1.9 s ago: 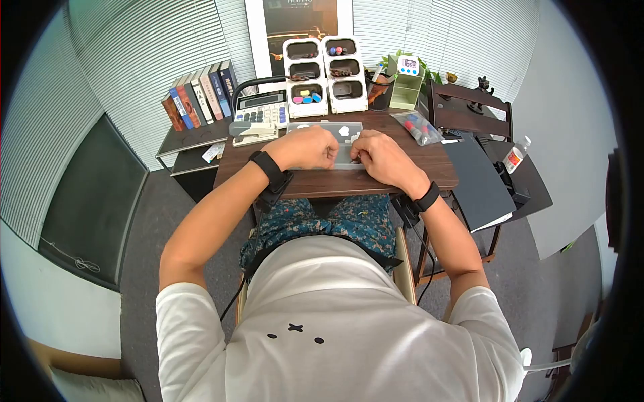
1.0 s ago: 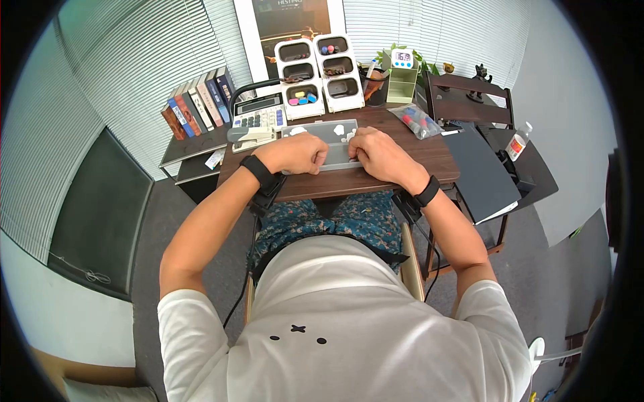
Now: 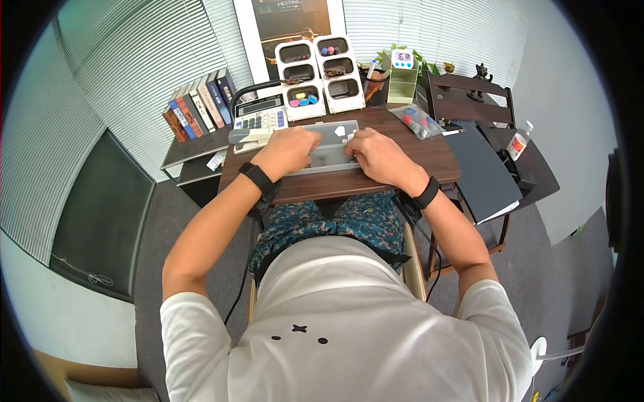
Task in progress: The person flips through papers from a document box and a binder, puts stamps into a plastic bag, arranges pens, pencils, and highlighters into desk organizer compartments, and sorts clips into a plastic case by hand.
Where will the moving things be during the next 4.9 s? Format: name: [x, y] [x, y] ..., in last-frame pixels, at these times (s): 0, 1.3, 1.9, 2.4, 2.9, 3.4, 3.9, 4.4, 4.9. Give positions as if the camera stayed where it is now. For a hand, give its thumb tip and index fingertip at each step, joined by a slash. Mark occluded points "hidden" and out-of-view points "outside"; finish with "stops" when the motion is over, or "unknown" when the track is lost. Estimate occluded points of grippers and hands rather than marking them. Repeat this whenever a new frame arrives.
pile of small metal clips: hidden [313, 161] [351, 154] stops
left hand: [306, 158]/[310, 148] [299, 156]/[301, 156] [313, 157]/[317, 155] [306, 158]/[308, 154] [307, 156]/[308, 153] [305, 161]/[303, 154] [302, 162]/[304, 155] [323, 141]/[320, 137] [300, 161]/[299, 157]
right hand: [364, 155]/[350, 152] [363, 151]/[356, 152] [362, 152]/[351, 148] [361, 153]/[350, 151] [362, 153]/[354, 155] [365, 148]/[354, 145] [370, 143]/[360, 141] [367, 144]/[359, 145] [363, 150]/[352, 151]

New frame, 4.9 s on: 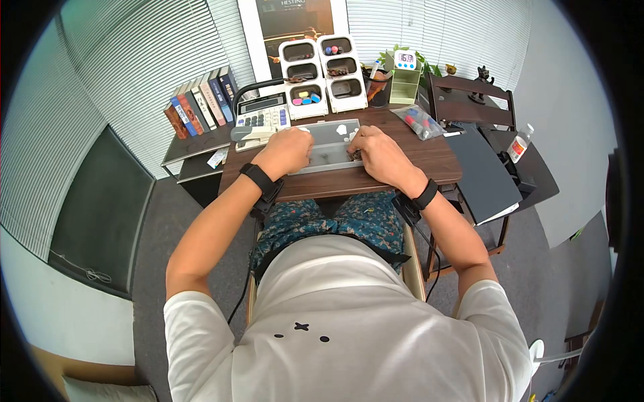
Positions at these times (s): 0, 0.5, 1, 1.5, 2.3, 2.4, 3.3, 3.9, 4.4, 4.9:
left hand: [302, 159]/[301, 155] [314, 147]/[311, 141] [316, 150]/[316, 146] [304, 158]/[305, 146] [299, 157]/[298, 152] [301, 156]/[301, 151] [310, 149]/[307, 147] [304, 154]/[301, 152] [311, 152]/[304, 149] [313, 151]/[311, 144]

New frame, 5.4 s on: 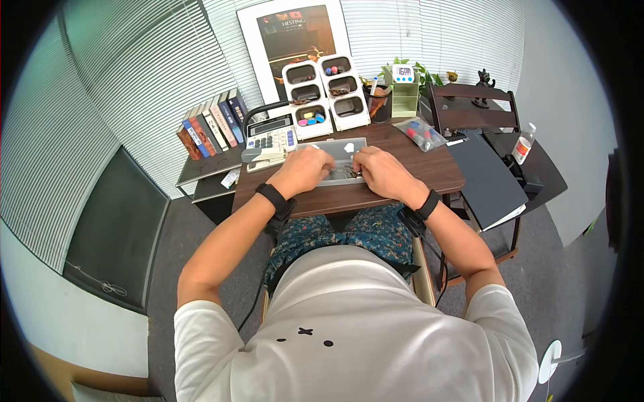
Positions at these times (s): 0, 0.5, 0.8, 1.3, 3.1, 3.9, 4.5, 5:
left hand: [325, 169]/[329, 164] [300, 175]/[298, 172] [314, 162]/[311, 161] [307, 178]/[302, 174] [313, 164]/[311, 163] [314, 163]/[308, 162] [305, 183]/[293, 176] [301, 183]/[294, 177]

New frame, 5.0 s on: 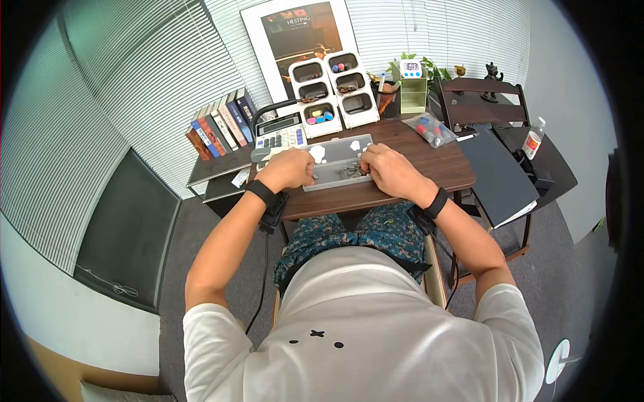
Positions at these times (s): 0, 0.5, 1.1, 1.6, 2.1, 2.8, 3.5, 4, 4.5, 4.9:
left hand: [311, 182]/[304, 177] [308, 184]/[303, 179] [324, 170]/[315, 166] [322, 176]/[316, 170] [315, 189]/[313, 184] [310, 192]/[309, 188] [334, 164]/[336, 160] [324, 171]/[325, 164] [310, 167]/[304, 140] [299, 153]/[292, 136]

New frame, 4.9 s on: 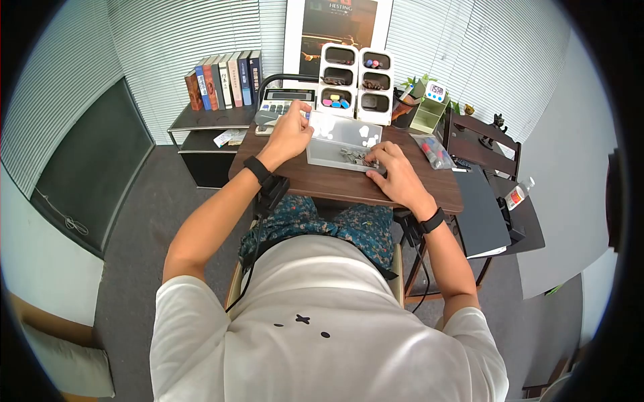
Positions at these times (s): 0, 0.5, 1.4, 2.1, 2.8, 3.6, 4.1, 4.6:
translucent plastic case with hinged lid: [343, 143] [343, 141] [373, 118] [384, 122] [387, 120] [295, 137] [298, 154] [300, 150]
pile of small metal clips: [357, 158] [356, 152] hidden hidden [375, 143] [369, 151] hidden hidden
left hand: [310, 129]/[309, 110] [329, 136]/[332, 121] [363, 121]/[378, 96] [362, 128]/[388, 109] [351, 123]/[385, 113] [270, 140]/[269, 113] [269, 156]/[272, 133] [295, 183]/[288, 146]
right hand: [371, 172]/[373, 162] [374, 165]/[372, 157] [359, 153]/[378, 129] [358, 158]/[377, 135] [362, 159]/[371, 141] [380, 164]/[381, 145] [356, 163]/[355, 136] [356, 159]/[352, 139]

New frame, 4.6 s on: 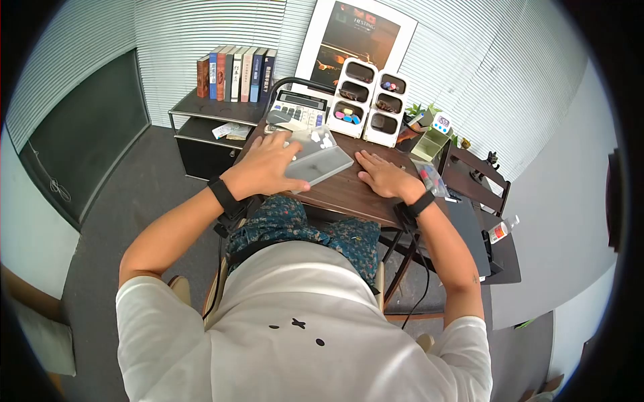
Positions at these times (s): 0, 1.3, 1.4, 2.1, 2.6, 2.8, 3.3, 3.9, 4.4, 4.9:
translucent plastic case with hinged lid: [313, 157] [341, 160] [341, 160] [341, 160] [341, 160] [341, 160] [341, 160] [331, 160] [322, 156] [326, 160]
left hand: [301, 189]/[299, 151] [367, 176]/[377, 152] [367, 173]/[379, 157] [374, 164]/[379, 163] [353, 147]/[352, 148] [325, 154]/[326, 153] [351, 162]/[351, 158] [297, 184]/[304, 171] [283, 178]/[286, 168] [286, 177]/[291, 169]
right hand: [359, 175]/[357, 154] [400, 191]/[395, 172] [394, 194]/[391, 174] [392, 203]/[383, 184] [372, 206]/[370, 182] [365, 197]/[368, 173] [371, 194]/[375, 172] [368, 200]/[359, 180] [383, 185]/[380, 172] [391, 186]/[393, 181]

